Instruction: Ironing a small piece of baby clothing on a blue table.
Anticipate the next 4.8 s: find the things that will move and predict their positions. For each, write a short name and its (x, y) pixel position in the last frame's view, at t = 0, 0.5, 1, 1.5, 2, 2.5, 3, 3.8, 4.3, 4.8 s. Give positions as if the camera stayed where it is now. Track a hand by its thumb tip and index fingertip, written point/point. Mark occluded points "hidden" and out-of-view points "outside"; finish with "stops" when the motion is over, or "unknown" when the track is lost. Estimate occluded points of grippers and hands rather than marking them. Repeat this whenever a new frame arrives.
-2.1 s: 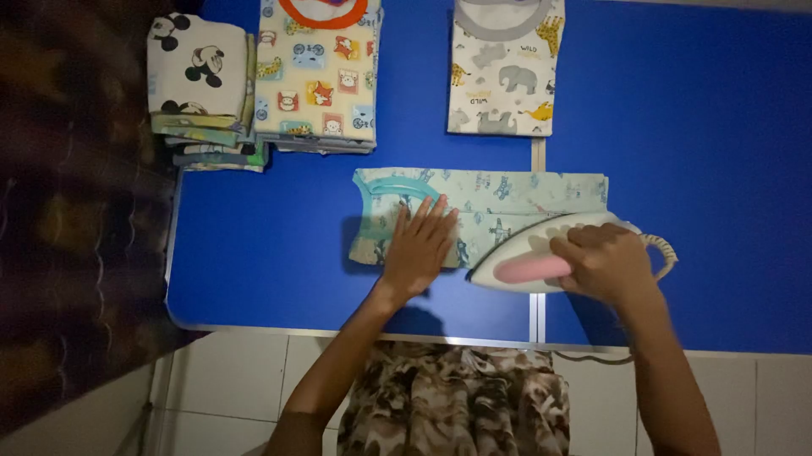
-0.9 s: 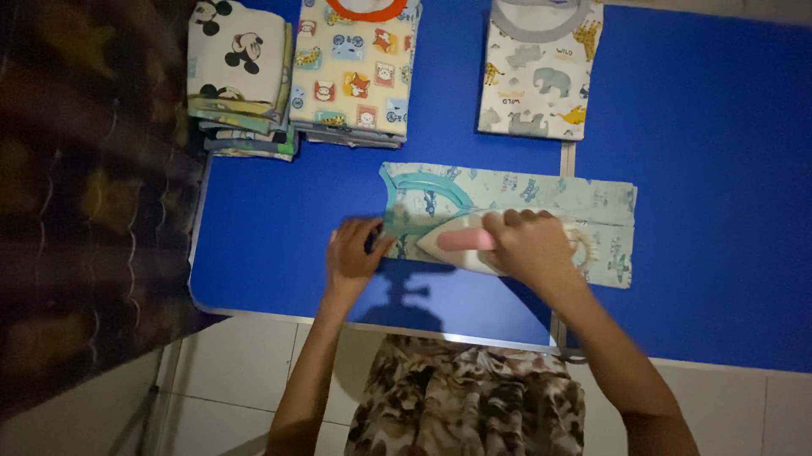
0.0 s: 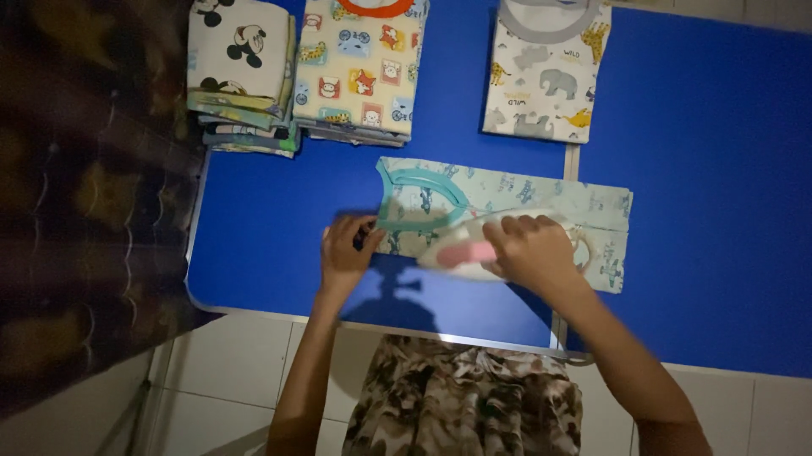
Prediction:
white iron with pink handle: (496, 248) (487, 244) (536, 259) (583, 273) (582, 310) (580, 219) (586, 222) (593, 207) (593, 210) (591, 225)
left hand: (381, 232)/(373, 221) (381, 230)/(374, 220) (379, 231)/(373, 217) (386, 237)/(380, 221) (409, 219)/(402, 197) (466, 202)/(463, 172) stops
right hand: (487, 260)/(493, 233) (478, 242)/(490, 231) (535, 263)/(544, 248) (594, 287)/(596, 259) (592, 312)/(582, 291) (585, 212)/(596, 203) (589, 223)/(594, 206) (599, 196)/(615, 187) (601, 200)/(615, 191) (586, 238)/(593, 215)

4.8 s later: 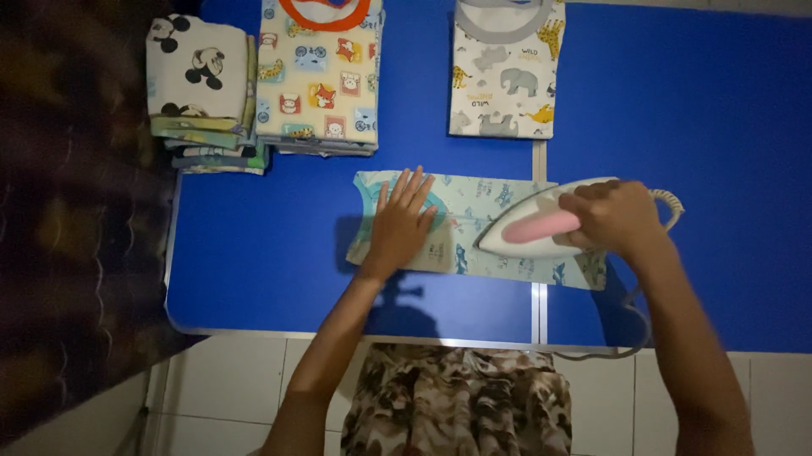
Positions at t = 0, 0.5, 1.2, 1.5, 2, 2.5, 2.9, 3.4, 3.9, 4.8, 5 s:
white iron with pink handle: (563, 220) (493, 201) (474, 192) (469, 190) (540, 207) (561, 213) (558, 215) (551, 214) (555, 202) (471, 199) (478, 202)
left hand: (435, 207)/(429, 176) (374, 194)/(374, 182) (375, 195)/(376, 183) (374, 198)/(378, 182) (372, 197)/(376, 182) (371, 198)/(375, 181) (371, 200)/(374, 181) (370, 191)/(376, 181) (372, 191)/(371, 182) stops
right hand: (560, 233)/(564, 210) (493, 194)/(497, 178) (474, 178)/(478, 166) (472, 171)/(472, 165) (546, 189)/(547, 179) (565, 211)/(574, 196) (557, 217)/(571, 200) (550, 212)/(565, 198) (553, 193)/(569, 182) (475, 179)/(475, 172) (483, 191)/(480, 177)

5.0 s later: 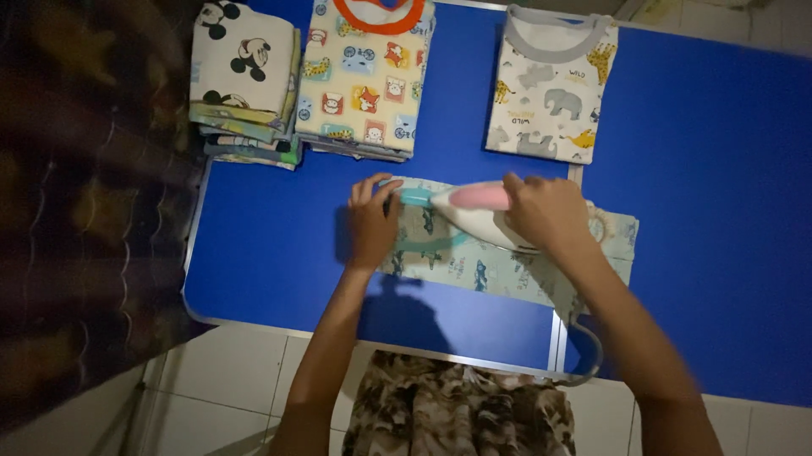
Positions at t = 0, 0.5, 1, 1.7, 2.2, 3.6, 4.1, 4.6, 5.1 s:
white iron with pink handle: (509, 214) (505, 209) (535, 197) (602, 212) (581, 275) (580, 320) (527, 263) (495, 268) (532, 278)
right hand: (515, 204)/(513, 190) (507, 201)/(510, 186) (538, 177)/(542, 169) (613, 207)/(624, 194) (581, 285)/(598, 269) (583, 331)/(585, 314) (512, 275)/(526, 246) (487, 266)/(499, 256) (530, 289)/(538, 264)

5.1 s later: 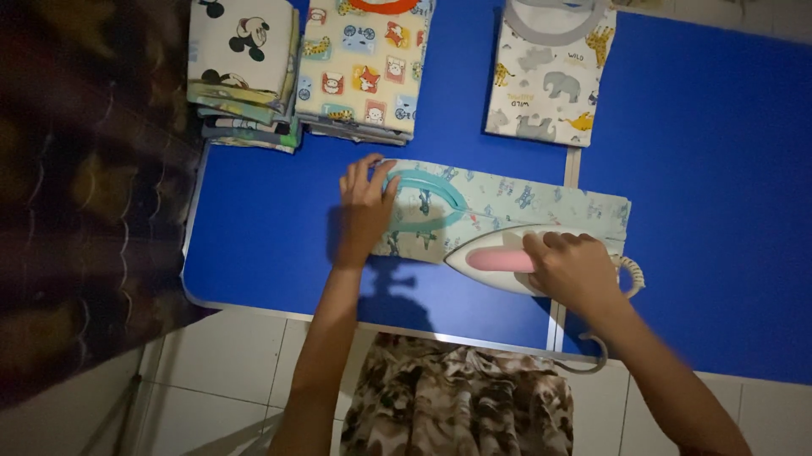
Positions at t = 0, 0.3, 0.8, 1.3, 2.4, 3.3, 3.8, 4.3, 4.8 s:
white iron with pink handle: (529, 261) (524, 257) (523, 252) (512, 253) (578, 277) (568, 246) (580, 206) (585, 214) (578, 230)
left hand: (398, 179)/(393, 162) (420, 228)/(438, 211) (403, 232)/(409, 204) (405, 231)/(410, 203) (408, 238)/(413, 209) (435, 200)/(438, 179) (450, 204)/(447, 173) stops
right hand: (527, 272)/(536, 247) (527, 263)/(532, 243) (514, 253)/(528, 240) (500, 254)/(514, 240) (583, 290)/(590, 265) (569, 244)/(579, 230) (585, 201)/(598, 187) (590, 206)/(603, 197) (581, 227)/(589, 212)

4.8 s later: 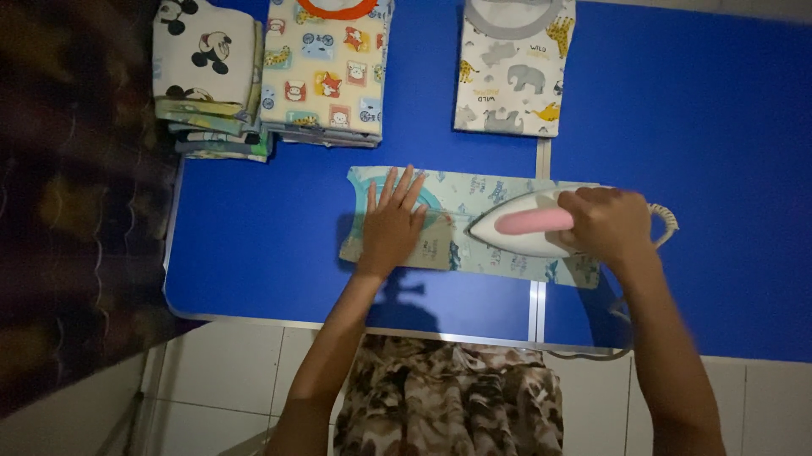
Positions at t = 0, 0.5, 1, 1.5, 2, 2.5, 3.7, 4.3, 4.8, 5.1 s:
white iron with pink handle: (554, 224) (557, 226) (499, 218) (446, 200) (480, 209) (468, 205) (454, 251) (484, 250) (431, 257) (492, 251)
left hand: (426, 205)/(421, 175) (408, 198)/(406, 170) (362, 180)/(365, 170) (357, 181)/(343, 170) (360, 183)/(357, 178) (368, 184)/(356, 178) (393, 223)/(397, 194) stops
right hand: (558, 221)/(564, 206) (553, 238)/(557, 216) (503, 221)/(508, 198) (445, 185)/(450, 171) (483, 204)/(493, 188) (473, 183)/(478, 175) (445, 268)/(445, 240) (475, 259)/(485, 237) (427, 270)/(424, 248) (483, 258)/(490, 237)

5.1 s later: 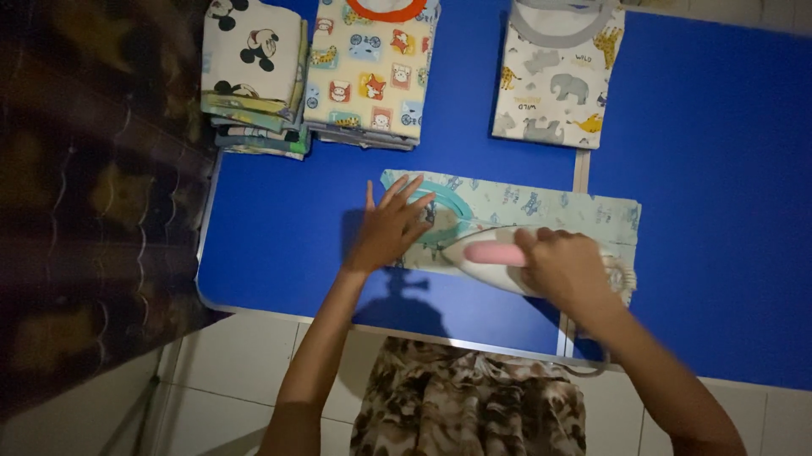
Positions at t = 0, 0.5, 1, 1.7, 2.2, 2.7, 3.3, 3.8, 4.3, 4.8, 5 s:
white iron with pink handle: (527, 261) (471, 260) (541, 259) (519, 258) (513, 258) (531, 257) (563, 261) (587, 266) (575, 268) (597, 308) (590, 306)
left hand: (430, 227)/(433, 197) (429, 225)/(432, 196) (430, 226)/(432, 197) (428, 225)/(431, 197) (428, 223)/(429, 196) (425, 223)/(428, 196) (472, 225)/(467, 194) (476, 225)/(473, 193) (475, 226)/(472, 194) (479, 226)/(472, 195) (470, 214)/(467, 199)
right hand: (516, 267)/(525, 246) (463, 271)/(461, 250) (544, 260)/(545, 247) (510, 260)/(512, 242) (504, 266)/(505, 249) (534, 253)/(529, 233) (556, 218)/(570, 247) (604, 236)/(603, 255) (566, 252)/(580, 271) (597, 292)/(610, 313) (585, 283)/(593, 283)

